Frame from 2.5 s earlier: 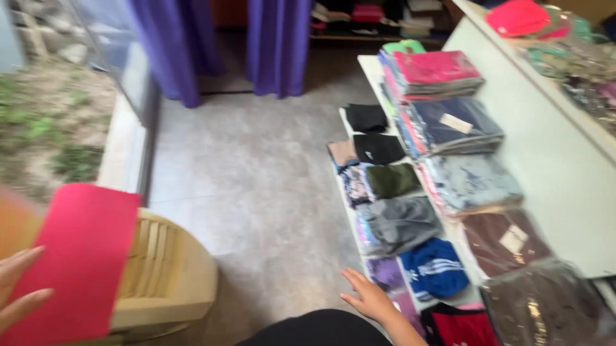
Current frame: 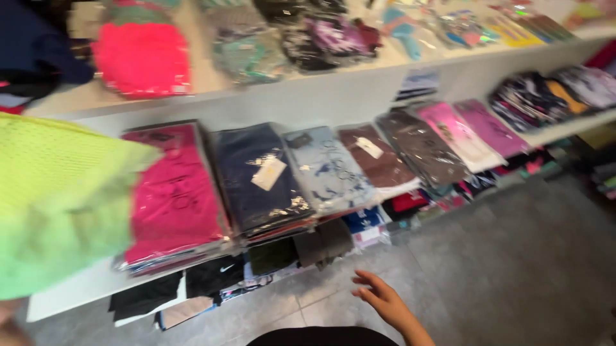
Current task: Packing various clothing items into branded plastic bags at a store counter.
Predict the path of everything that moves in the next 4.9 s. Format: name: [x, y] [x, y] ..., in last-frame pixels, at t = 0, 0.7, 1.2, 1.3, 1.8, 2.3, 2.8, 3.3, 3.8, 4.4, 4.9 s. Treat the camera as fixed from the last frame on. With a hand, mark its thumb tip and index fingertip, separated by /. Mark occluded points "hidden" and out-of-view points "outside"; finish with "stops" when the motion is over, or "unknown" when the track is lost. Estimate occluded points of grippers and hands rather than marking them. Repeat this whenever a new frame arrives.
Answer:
green and yellow ombre shorts: [58, 197] [577, 284] outside outside outside outside outside outside outside outside outside
left hand: [21, 195]/[55, 161] [545, 318]/[538, 281] outside outside outside outside outside outside outside outside outside
right hand: [362, 290]/[358, 272] [538, 307]/[512, 280] outside outside outside outside outside outside outside outside outside

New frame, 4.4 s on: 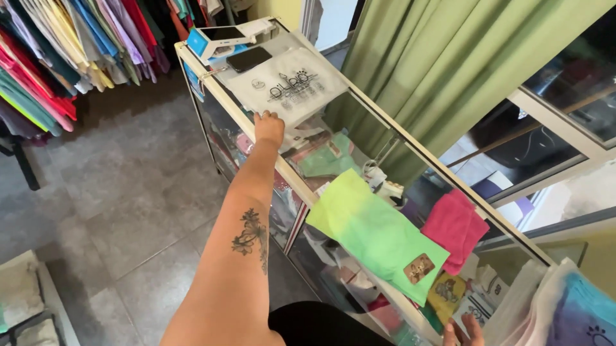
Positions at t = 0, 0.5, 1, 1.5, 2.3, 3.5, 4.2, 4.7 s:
frosted branded plastic zip bag: [289, 86] [290, 88] [350, 180] [464, 307] outside outside outside outside
left hand: [274, 128]/[278, 127] [280, 118]/[283, 112] [404, 198]/[403, 191] [358, 264]/[389, 243] outside outside outside outside
right hand: [447, 319]/[468, 315] [444, 318]/[465, 313] [360, 250]/[395, 233] [466, 326]/[489, 318] outside outside outside outside

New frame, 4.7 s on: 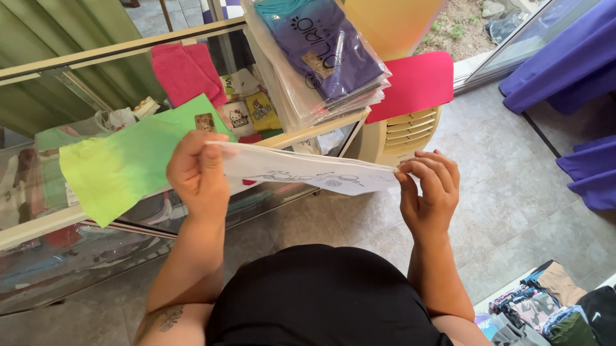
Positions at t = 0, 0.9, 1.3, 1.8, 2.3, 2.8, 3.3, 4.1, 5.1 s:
green and yellow ombre shorts: [142, 156] [142, 156] [142, 156] [204, 129] [298, 205] [308, 222] [284, 207] [243, 178] [236, 191]
frosted branded plastic zip bag: [310, 171] [247, 190] [121, 272] [57, 180] [185, 46] [194, 116] [181, 118] [181, 118] [186, 130]
left hand: [212, 145]/[226, 142] [120, 197]/[135, 185] [27, 281]/[46, 259] outside outside [151, 182]/[164, 178] [224, 193]/[251, 189] [254, 205]/[252, 171] [215, 171]/[216, 166]
right hand: [396, 169]/[402, 169] [382, 176]/[382, 173] [249, 136]/[246, 136] [201, 139]/[207, 128] [350, 207]/[356, 190] [356, 231]/[364, 210] [356, 208]/[364, 176] [267, 205]/[279, 182] [262, 202]/[281, 187]

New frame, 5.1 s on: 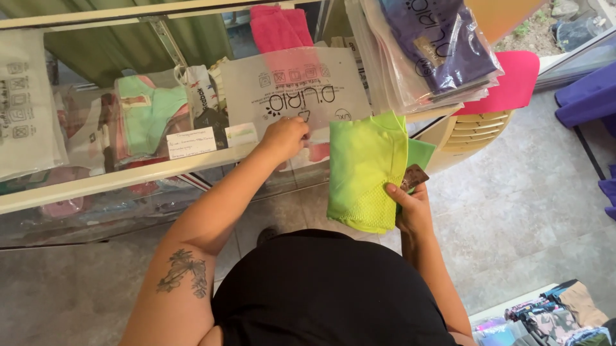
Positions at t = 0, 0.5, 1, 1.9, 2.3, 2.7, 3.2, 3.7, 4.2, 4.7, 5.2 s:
green and yellow ombre shorts: [371, 173] [360, 172] [329, 172] [303, 110] [304, 109] [298, 113] [309, 105] [303, 112] [307, 109] [304, 110] [297, 109]
frosted branded plastic zip bag: [294, 101] [293, 97] [305, 94] [303, 109] [304, 108] [301, 107] [305, 106] [300, 108] [301, 107] [303, 111] [297, 110]
left hand: [304, 145]/[305, 140] [305, 126]/[304, 126] [304, 110]/[303, 109] [272, 167]/[274, 144] [277, 161]/[281, 151] [276, 158]/[279, 147] [268, 161]/[270, 151] [262, 162]/[261, 157] [264, 163]/[261, 163] [262, 166]/[261, 165] [259, 166]/[258, 165]
right hand: [374, 186]/[394, 173] [369, 181]/[381, 169] [345, 174]/[351, 161] [325, 120]/[349, 82] [316, 116]/[336, 110] [297, 110]/[305, 97] [299, 108]/[305, 102] [285, 127]/[275, 122] [272, 117]/[273, 107] [263, 141]/[251, 112] [247, 122]/[238, 94]

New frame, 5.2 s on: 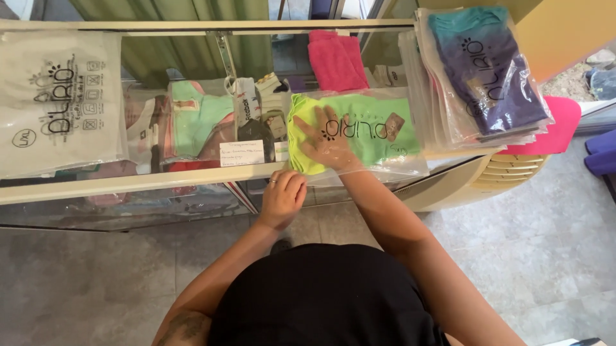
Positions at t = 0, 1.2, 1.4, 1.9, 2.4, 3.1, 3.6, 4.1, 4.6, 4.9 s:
left hand: [304, 182]/[304, 181] [313, 188]/[313, 167] [286, 173]/[297, 156] [274, 170]/[290, 152] [397, 204]/[408, 186] [413, 188]/[411, 184] [387, 165]/[386, 161] [367, 149]/[369, 144] [358, 144]/[358, 140] [348, 136]/[347, 133]
right hand: [298, 138]/[294, 111] [418, 185]/[424, 171] [415, 186]/[418, 178] [410, 197]/[411, 194] [407, 198]/[416, 191] [415, 190]/[416, 188] [421, 185]/[422, 186] [432, 184]/[432, 183] [433, 185]/[434, 184] [436, 186]/[437, 184]

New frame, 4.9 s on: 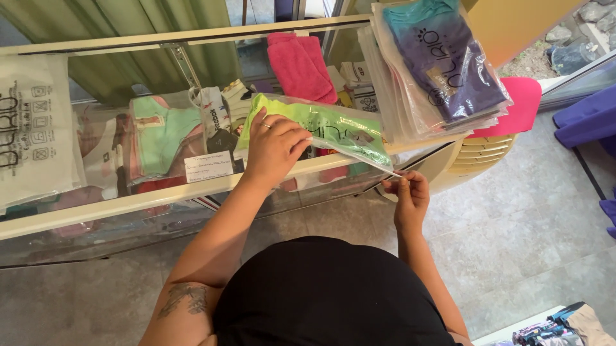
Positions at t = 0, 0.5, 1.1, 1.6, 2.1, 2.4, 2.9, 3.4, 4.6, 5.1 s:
green and yellow ombre shorts: [316, 128] [315, 129] [312, 130] [299, 136] [289, 139] [289, 139] [289, 139] [289, 145] [451, 57] [451, 57]
frosted branded plastic zip bag: [318, 133] [317, 135] [314, 135] [302, 140] [288, 143] [288, 143] [288, 143] [290, 152] [458, 56] [458, 56]
left hand: [310, 139]/[308, 136] [285, 135]/[284, 132] [261, 135]/[259, 131] [222, 164]/[220, 157] [287, 131]/[283, 104] [287, 133]/[282, 110] [287, 132]/[283, 110] [239, 129]/[224, 129] [486, 33]/[482, 4] [480, 36]/[478, 6]
right hand: [405, 179]/[406, 177] [407, 181]/[409, 180] [408, 183]/[411, 182] [384, 187]/[384, 188] [289, 132]/[297, 108] [285, 135]/[295, 114] [286, 135]/[295, 113] [348, 145]/[361, 149] [445, 93]/[453, 56] [432, 97]/[443, 60]

